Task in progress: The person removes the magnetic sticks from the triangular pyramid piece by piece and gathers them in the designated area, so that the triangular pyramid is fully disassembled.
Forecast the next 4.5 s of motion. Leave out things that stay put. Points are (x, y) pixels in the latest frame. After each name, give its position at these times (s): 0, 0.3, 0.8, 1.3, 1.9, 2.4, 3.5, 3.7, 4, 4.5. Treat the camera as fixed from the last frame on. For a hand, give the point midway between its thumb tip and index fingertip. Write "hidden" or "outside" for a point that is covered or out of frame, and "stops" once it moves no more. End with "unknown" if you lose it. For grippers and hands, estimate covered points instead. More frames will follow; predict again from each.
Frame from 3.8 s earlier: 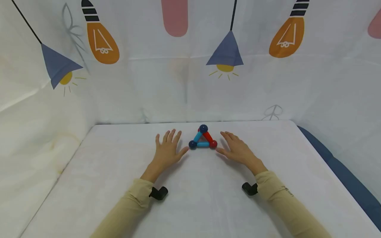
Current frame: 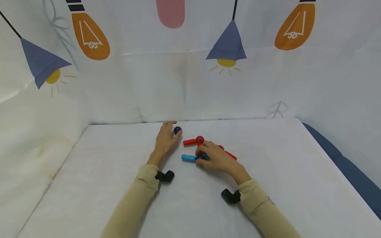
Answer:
dark blue magnetic ball: (177, 130) (165, 139) stops
dark blue magnetic ball: (199, 159) (199, 158) (199, 158) (200, 163) (201, 167) (201, 169) (202, 170) (201, 171) (202, 173) (205, 170)
red magnetic ball: (200, 140) (200, 140) (200, 140) (200, 142) (199, 146) (197, 147) (197, 148) (194, 151) (195, 152) (189, 154)
light blue magnetic stick: (189, 158) (189, 158) (182, 159) (163, 149) stops
light blue magnetic stick: (205, 157) (206, 157) (205, 158) (205, 160) (206, 162) (207, 165) stops
red magnetic stick: (189, 142) (189, 142) (189, 142) (190, 145) (191, 147) (187, 151) (162, 153) stops
red magnetic stick: (199, 147) (199, 147) (199, 147) (200, 154) (200, 156) (199, 158) (200, 159) (198, 161) stops
red magnetic stick: (231, 155) (231, 155) (231, 155) (233, 158) (235, 162) (232, 162) hidden hidden (233, 158) (235, 159)
left hand: (179, 128) (190, 156) (181, 161) (162, 149) (192, 149) (189, 152) (165, 152) (180, 149) (196, 152) (192, 156)
right hand: (197, 162) (197, 162) (196, 163) (199, 152) (200, 148) (198, 148) (204, 152) (200, 153) stops

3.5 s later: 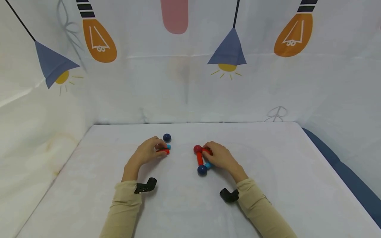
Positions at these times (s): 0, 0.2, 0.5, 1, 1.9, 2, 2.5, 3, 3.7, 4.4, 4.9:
dark blue magnetic ball: (202, 171) (201, 172) (202, 173) (205, 171) (203, 168) (204, 167) (204, 164) (201, 160) (202, 157) (203, 157) (195, 159)
red magnetic ball: (198, 149) (194, 151) (195, 153) (190, 154) (179, 136) (177, 133) (175, 137) (173, 140) stops
light blue magnetic stick: (208, 166) (207, 167) (207, 167) (207, 165) (208, 161) (208, 161) (208, 162) (208, 159) (208, 156) (211, 154) (204, 158)
red magnetic stick: (200, 159) (198, 161) (198, 163) (197, 162) (194, 160) (195, 160) (196, 158) (191, 158) (178, 160) (166, 158) (163, 157)
red magnetic stick: (207, 151) (203, 152) (203, 152) (205, 150) (206, 148) (207, 148) (210, 148) (212, 146) (216, 144) hidden hidden
red magnetic stick: hidden hidden (232, 158) (234, 159) (230, 154) (231, 155) (232, 156) (232, 157) (226, 150) hidden hidden
left hand: (166, 152) (181, 150) (197, 153) (192, 156) (181, 137) (179, 135) (179, 136) (194, 160) (180, 161) (166, 159) (189, 158)
right hand: (204, 153) (201, 154) (200, 155) (199, 154) (196, 161) (199, 164) (200, 166) (199, 163) (201, 158) (208, 158) (200, 160)

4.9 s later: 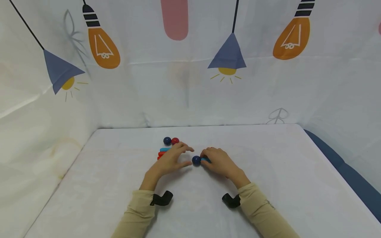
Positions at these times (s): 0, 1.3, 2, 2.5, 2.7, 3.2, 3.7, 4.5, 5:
dark blue magnetic ball: (196, 161) (184, 139) stops
light blue magnetic stick: (205, 160) (201, 163) (202, 168) (219, 158) (216, 159) hidden hidden (216, 158) (213, 161)
red magnetic stick: hidden hidden (205, 156) (199, 162) (201, 164) (200, 163) (190, 162) (165, 161) (162, 160)
red magnetic stick: hidden hidden hidden (214, 152) (210, 153) (202, 154) (201, 155) (200, 156) (196, 159)
left hand: (191, 159) (186, 141) (205, 157) (199, 166) (201, 168) (202, 167) (191, 165) (163, 163) (192, 160)
right hand: (202, 162) (196, 168) (202, 174) (213, 166) (208, 163) (204, 161) (206, 159) (207, 160) (205, 164)

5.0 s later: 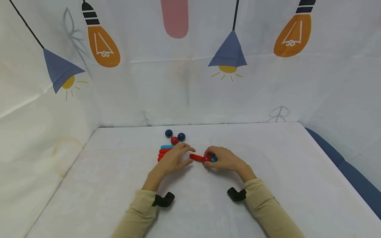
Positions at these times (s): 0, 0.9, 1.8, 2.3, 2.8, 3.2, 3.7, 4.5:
red magnetic ball: (207, 159) (206, 159) (205, 159) (197, 160) (190, 133) stops
light blue magnetic stick: (214, 159) (214, 159) (213, 161) (206, 166) (207, 167) (209, 168) (203, 163) (168, 164)
red magnetic stick: (196, 157) (183, 162) (168, 160) (166, 163) (166, 163) (166, 163) (166, 163) hidden
left hand: (193, 159) (186, 165) (173, 163) (199, 161) (192, 135) (193, 134) (205, 161) (170, 167)
right hand: (206, 162) (206, 162) (212, 165) (204, 170) (204, 172) (213, 172) (207, 168) (203, 170)

